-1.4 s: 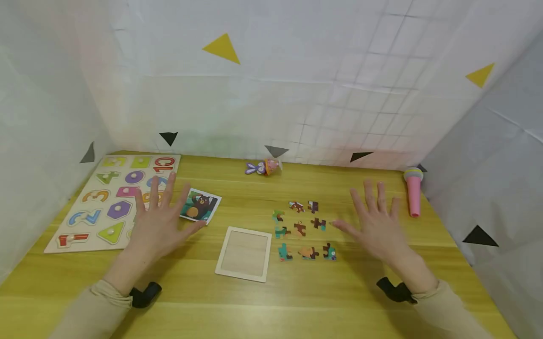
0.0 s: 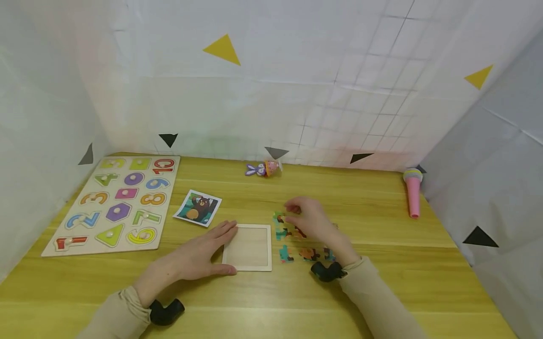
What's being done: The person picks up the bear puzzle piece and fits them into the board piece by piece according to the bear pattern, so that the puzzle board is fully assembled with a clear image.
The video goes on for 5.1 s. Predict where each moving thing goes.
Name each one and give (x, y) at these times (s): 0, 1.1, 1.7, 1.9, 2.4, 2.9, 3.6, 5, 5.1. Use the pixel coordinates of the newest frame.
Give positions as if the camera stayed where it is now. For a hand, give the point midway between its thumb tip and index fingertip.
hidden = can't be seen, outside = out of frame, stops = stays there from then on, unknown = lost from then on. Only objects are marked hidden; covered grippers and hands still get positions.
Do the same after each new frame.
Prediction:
green corner puzzle piece: (278, 218) (279, 218) (278, 218) (278, 217) (275, 218) (260, 223) (241, 235) stops
right hand: (290, 213) (287, 220) (287, 220) (287, 218) (284, 218) (270, 223) (250, 232) stops

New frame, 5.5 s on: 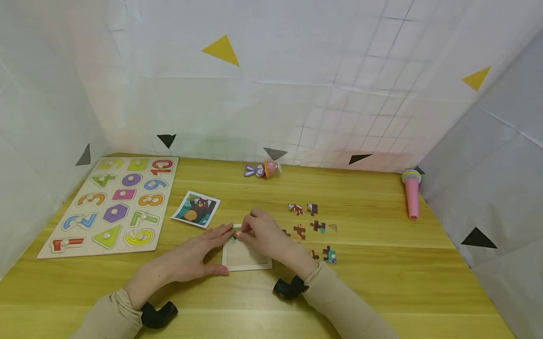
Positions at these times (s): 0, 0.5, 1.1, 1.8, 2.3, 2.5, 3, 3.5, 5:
right hand: (245, 236) (245, 236) (264, 222) (288, 215) (307, 207) (306, 208) (302, 211) stops

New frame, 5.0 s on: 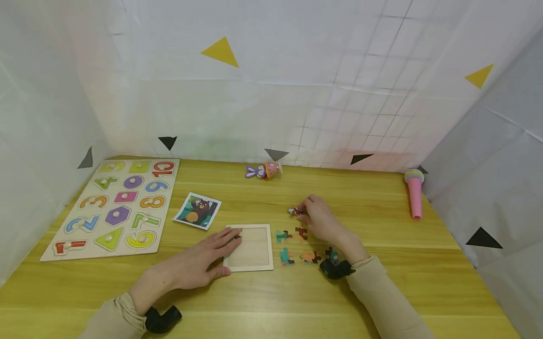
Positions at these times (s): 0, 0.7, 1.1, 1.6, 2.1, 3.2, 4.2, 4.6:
bear face puzzle piece: (295, 212) (293, 213) (282, 214) (257, 226) (249, 231) (247, 234) (251, 233) (252, 233)
right hand: (303, 213) (301, 214) (290, 215) (267, 226) (259, 232) stops

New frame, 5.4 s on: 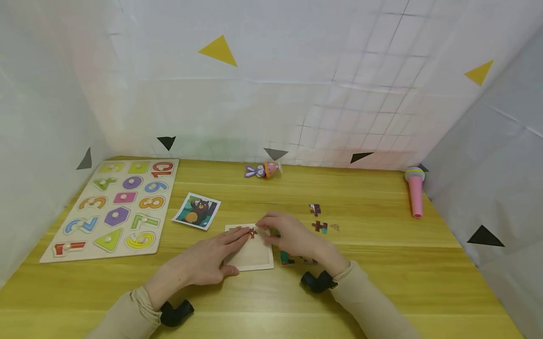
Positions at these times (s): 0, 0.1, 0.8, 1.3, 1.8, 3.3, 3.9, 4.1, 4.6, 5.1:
purple and brown corner puzzle piece: (315, 209) (315, 209) (315, 209) (315, 209) (315, 209) (320, 210) (321, 205) (321, 205) (309, 205) (282, 215)
right hand: (265, 235) (266, 233) (318, 207) (326, 209) (324, 210) (329, 210) (332, 206) (331, 204) (317, 205) (289, 215)

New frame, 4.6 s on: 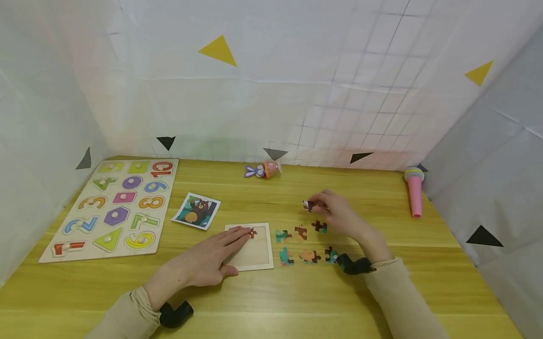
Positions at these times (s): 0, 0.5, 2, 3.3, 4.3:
purple and brown corner puzzle piece: (309, 205) (282, 215) (260, 233) stops
right hand: (316, 206) (289, 215) (267, 232) (269, 234) (291, 237)

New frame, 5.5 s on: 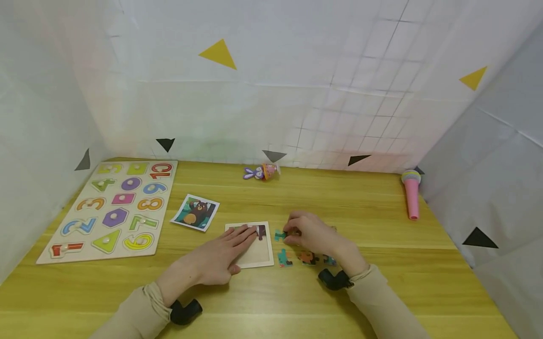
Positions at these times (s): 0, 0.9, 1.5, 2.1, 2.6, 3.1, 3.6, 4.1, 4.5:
teal and brown edge puzzle piece: (282, 234) (280, 233) (261, 239) (243, 244) stops
left hand: (255, 249) (239, 250) stops
right hand: (288, 239) (287, 236) (269, 241) (250, 246) stops

